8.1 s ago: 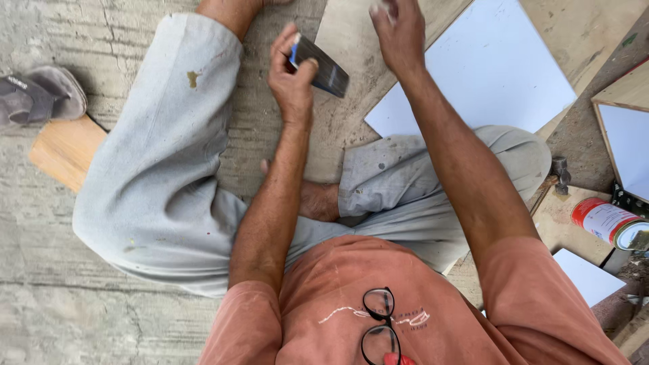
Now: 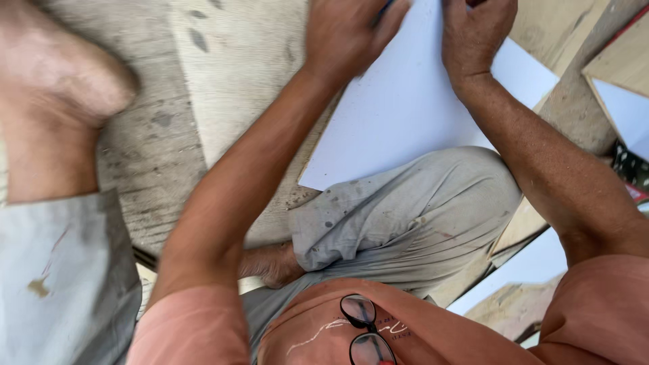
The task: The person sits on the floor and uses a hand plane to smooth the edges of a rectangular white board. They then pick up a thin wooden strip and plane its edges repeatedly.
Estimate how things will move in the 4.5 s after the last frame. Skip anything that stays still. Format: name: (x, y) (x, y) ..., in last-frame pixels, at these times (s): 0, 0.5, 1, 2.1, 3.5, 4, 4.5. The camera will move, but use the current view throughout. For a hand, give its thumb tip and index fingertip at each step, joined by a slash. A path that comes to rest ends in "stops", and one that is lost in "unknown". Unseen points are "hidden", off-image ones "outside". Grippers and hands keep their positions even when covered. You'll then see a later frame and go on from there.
blue and red hand plane: hidden (303, 158) (372, 2) hidden (327, 74) (327, 74) (296, 22)
white-faced plywood board: (416, 106) (421, 99) (402, 97) (423, 81) (517, 194) (540, 127) (453, 97)
right hand: outside outside (406, 15)/outside (328, 169)/(310, 166) outside outside outside

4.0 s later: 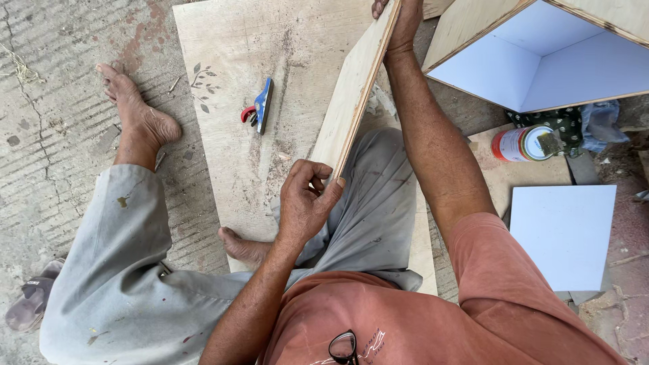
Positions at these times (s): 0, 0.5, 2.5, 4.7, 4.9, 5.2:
blue and red hand plane: (260, 107) (258, 109) (254, 202) (297, 156) (314, 103) (303, 134)
white-faced plywood board: (357, 89) (347, 114) hidden hidden hidden hidden
left hand: (341, 182)/(330, 176) (269, 117)/(246, 107) (240, 214)/(258, 190) (313, 171)/(283, 138) (321, 129)/(296, 96) (314, 158)/(285, 122)
right hand: outside outside/(367, 17) unknown

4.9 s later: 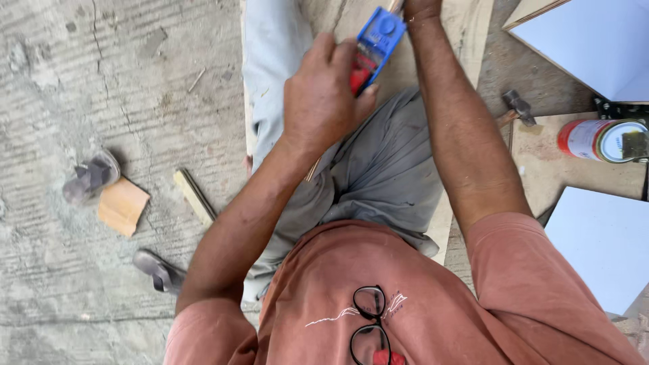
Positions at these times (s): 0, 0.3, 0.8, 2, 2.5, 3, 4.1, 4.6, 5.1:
blue and red hand plane: (373, 53) (349, 91) outside (319, 183) (356, 91) (262, 167) (325, 184) (325, 167) (326, 161)
white-faced plywood board: hidden hidden (346, 104) hidden hidden (359, 105) hidden hidden (370, 72)
left hand: (374, 88)/(352, 40) (358, 122)/(332, 71) outside (322, 203)/(300, 165) (353, 130)/(331, 85) (265, 181)/(254, 154) (323, 219)/(300, 179) (332, 196)/(306, 152) (331, 186)/(308, 145)

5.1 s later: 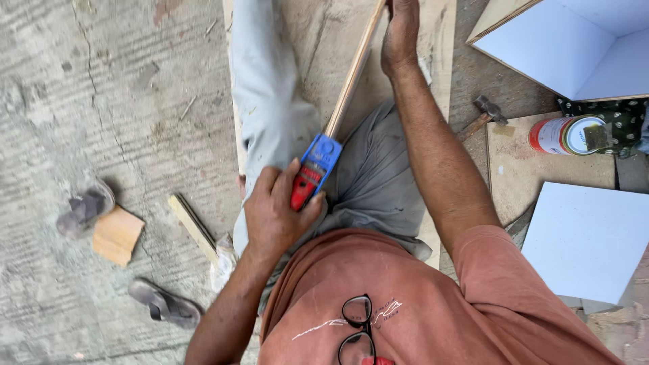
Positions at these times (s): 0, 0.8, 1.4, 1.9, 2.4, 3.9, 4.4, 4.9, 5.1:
blue and red hand plane: (314, 170) (345, 73) outside (192, 124) (162, 159) (321, 83) (312, 113) (292, 162) outside
white-faced plywood board: (350, 89) (334, 105) (335, 106) (345, 99) (372, 42) hidden hidden hidden (321, 110)
left hand: (321, 194)/(297, 157) (345, 106)/(325, 67) outside (197, 125)/(178, 119) (164, 161)/(144, 151) (327, 125)/(297, 88) (322, 139)/(290, 100) (301, 176)/(274, 143) outside
right hand: outside outside/(361, 5) outside/(359, 9) outside/(365, 3) (309, 134)/(313, 121) unknown

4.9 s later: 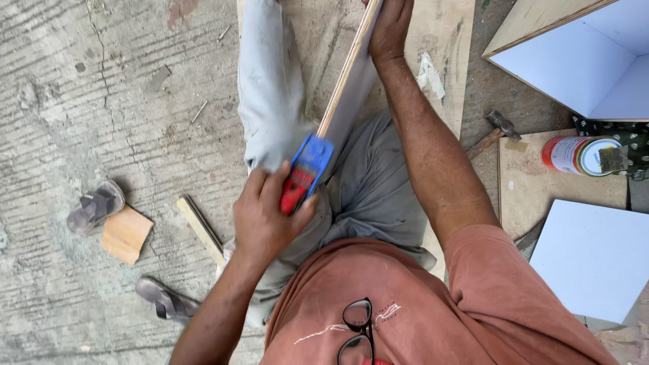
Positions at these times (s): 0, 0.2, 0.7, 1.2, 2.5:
blue and red hand plane: (305, 173) outside (322, 136) (318, 128) (360, 72)
white-faced plywood board: hidden (334, 120) (345, 87) (344, 90) (351, 100)
left hand: (313, 187)/(288, 154) (386, 17)/outside (329, 155)/(308, 120) (327, 149)/(304, 112) (361, 104)/(341, 67)

